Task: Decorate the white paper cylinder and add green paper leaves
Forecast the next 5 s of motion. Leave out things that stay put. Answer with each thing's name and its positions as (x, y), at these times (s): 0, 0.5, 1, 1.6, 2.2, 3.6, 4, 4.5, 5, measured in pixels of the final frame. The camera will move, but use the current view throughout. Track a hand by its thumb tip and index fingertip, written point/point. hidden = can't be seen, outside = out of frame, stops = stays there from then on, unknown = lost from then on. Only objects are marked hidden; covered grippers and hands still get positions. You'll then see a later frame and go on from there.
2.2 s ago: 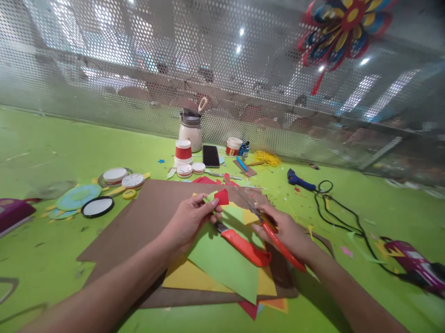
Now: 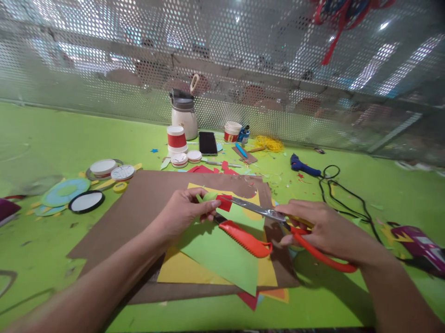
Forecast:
scissors with red and yellow handles: (286, 222) (287, 222) (260, 209) (285, 216) stops
small red paper piece: (224, 203) (224, 202) (218, 194) (224, 195) (229, 195) (227, 210) (231, 213) stops
green paper leaf: (210, 197) (210, 196) (206, 192) (211, 195) (213, 193) (230, 190) (229, 202) stops
left hand: (222, 203)/(214, 209) (221, 203)/(212, 210) (218, 198)/(211, 203) (216, 198)/(217, 204) (218, 196)/(220, 201) (232, 213)/(226, 202) (228, 211)/(223, 210) (233, 213)/(222, 213) (234, 213)/(226, 214)
right hand: (282, 240)/(273, 214) (282, 238)/(273, 215) (267, 214)/(257, 201) (222, 193)/(226, 200) (229, 194)/(228, 184) (234, 189)/(237, 190) (230, 198)/(234, 200) (228, 199)/(230, 200) (228, 202)/(233, 204)

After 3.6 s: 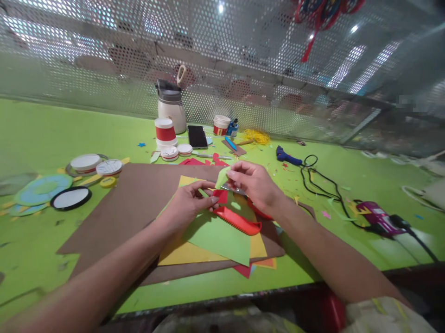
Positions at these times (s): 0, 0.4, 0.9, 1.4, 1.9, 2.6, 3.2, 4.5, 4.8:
green paper leaf: (222, 177) (222, 189) (220, 187) (222, 187) (222, 187) (220, 185) (230, 172) (221, 179) (224, 178)
left hand: (225, 198)/(218, 189) (222, 196)/(217, 196) (226, 198)/(216, 199) (227, 198)/(220, 200) (226, 199)/(216, 199) (217, 188)/(218, 197) (219, 190)/(211, 192) (223, 192)/(218, 198) (223, 194)/(219, 195)
right hand: (226, 176)/(228, 177) (222, 185)/(226, 186) (221, 185)/(223, 187) (221, 188)/(225, 190) (220, 188)/(225, 192) (218, 193)/(227, 199) (227, 176)/(231, 185) (218, 188)/(223, 195) (225, 178)/(226, 184)

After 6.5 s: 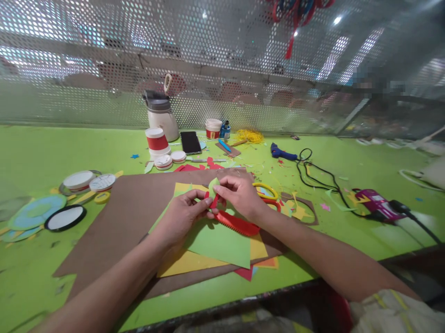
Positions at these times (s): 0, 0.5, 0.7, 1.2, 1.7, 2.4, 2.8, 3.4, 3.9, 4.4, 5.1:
small red paper piece: (212, 201) (200, 191) (200, 191) (206, 196) (213, 200) (203, 191) (202, 189) (206, 192) (209, 195) stops
green paper leaf: (213, 186) (200, 179) (200, 178) (222, 177) (214, 186) hidden hidden hidden hidden hidden hidden
blue hot glue gun: (281, 154) (281, 154) (281, 154) (281, 154) (281, 154) (275, 153) (274, 145) (244, 191) (244, 193) stops
left hand: (218, 200)/(210, 202) (204, 190)/(200, 191) (205, 191)/(201, 192) (212, 196)/(208, 198) (218, 200)/(217, 201) (202, 191)/(203, 193) (199, 190)/(204, 192) (204, 193)/(208, 196) (209, 193)/(211, 198) stops
right hand: (212, 188)/(215, 193) (224, 173)/(227, 181) (223, 177)/(224, 179) (218, 180)/(223, 183) (212, 184)/(213, 190) (274, 153)/(276, 150) (269, 158)/(267, 156) (245, 203)/(241, 202) (245, 205)/(240, 203) (246, 207)/(238, 201) (247, 209)/(242, 205)

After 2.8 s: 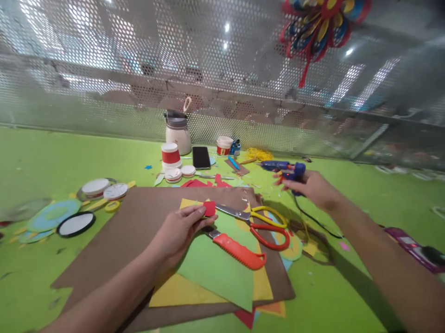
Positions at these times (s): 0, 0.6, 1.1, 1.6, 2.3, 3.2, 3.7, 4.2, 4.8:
small red paper piece: (209, 209) (213, 213) (216, 216) stops
blue hot glue gun: (286, 169) (252, 217) (251, 218) (252, 219) (252, 221) (253, 222) (253, 221) (255, 216) (256, 211)
left hand: (206, 209)/(211, 212) (211, 212)/(214, 216) (216, 215)/(218, 219) stops
right hand: (280, 182)/(278, 178) (253, 231)/(248, 228) (253, 232)/(247, 229) (253, 235)/(246, 226) (254, 237)/(249, 231) (254, 236)/(247, 229) (253, 237)/(248, 231) (254, 229)/(257, 241) (257, 222)/(258, 237)

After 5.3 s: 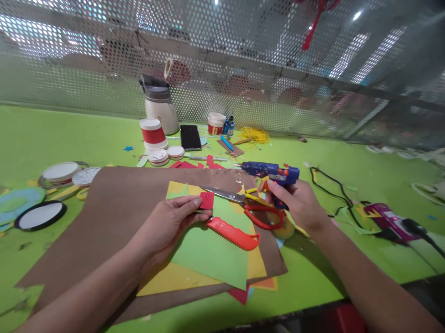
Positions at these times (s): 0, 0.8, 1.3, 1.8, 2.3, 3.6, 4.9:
small red paper piece: (207, 201) (203, 198) (207, 200) (220, 220) (218, 213) (223, 223) (221, 224)
green paper leaf: hidden hidden hidden (221, 201) (232, 191) (227, 207) (226, 206)
blue hot glue gun: (274, 173) (267, 165) (272, 171) stops
left hand: (203, 202)/(208, 202) (201, 199)/(204, 198) (207, 202)/(209, 205) (217, 219)/(221, 223) (217, 212)/(221, 215) (226, 222)/(224, 224) (227, 222)/(221, 224)
right hand: (268, 185)/(264, 193) (272, 172)/(270, 165) (226, 202)/(223, 209) (226, 198)/(221, 202) (240, 190)/(242, 193) (229, 203)/(233, 205) (225, 206)/(232, 206)

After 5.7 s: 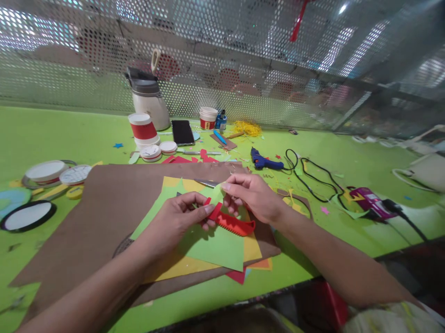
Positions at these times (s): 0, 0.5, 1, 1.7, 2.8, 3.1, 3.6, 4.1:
small red paper piece: (213, 209) (211, 207) (210, 207) (212, 209) (210, 206) (212, 208) (208, 201) (216, 193)
green paper leaf: (217, 193) (217, 189) (213, 190) (214, 192) (213, 187) (216, 189) (210, 184) (220, 178)
left hand: (217, 206)/(211, 212) (215, 205)/(210, 210) (214, 205)/(210, 208) (217, 206)/(212, 213) (215, 204)/(212, 207) (217, 208)/(213, 212) (213, 202)/(212, 206) (203, 204)/(203, 186)
right hand: (220, 187)/(223, 195) (211, 202)/(213, 206) (216, 186)/(218, 205) (215, 191)/(218, 207) (211, 197)/(217, 204) (211, 199)/(217, 205) (215, 186)/(215, 200) (219, 187)/(222, 193)

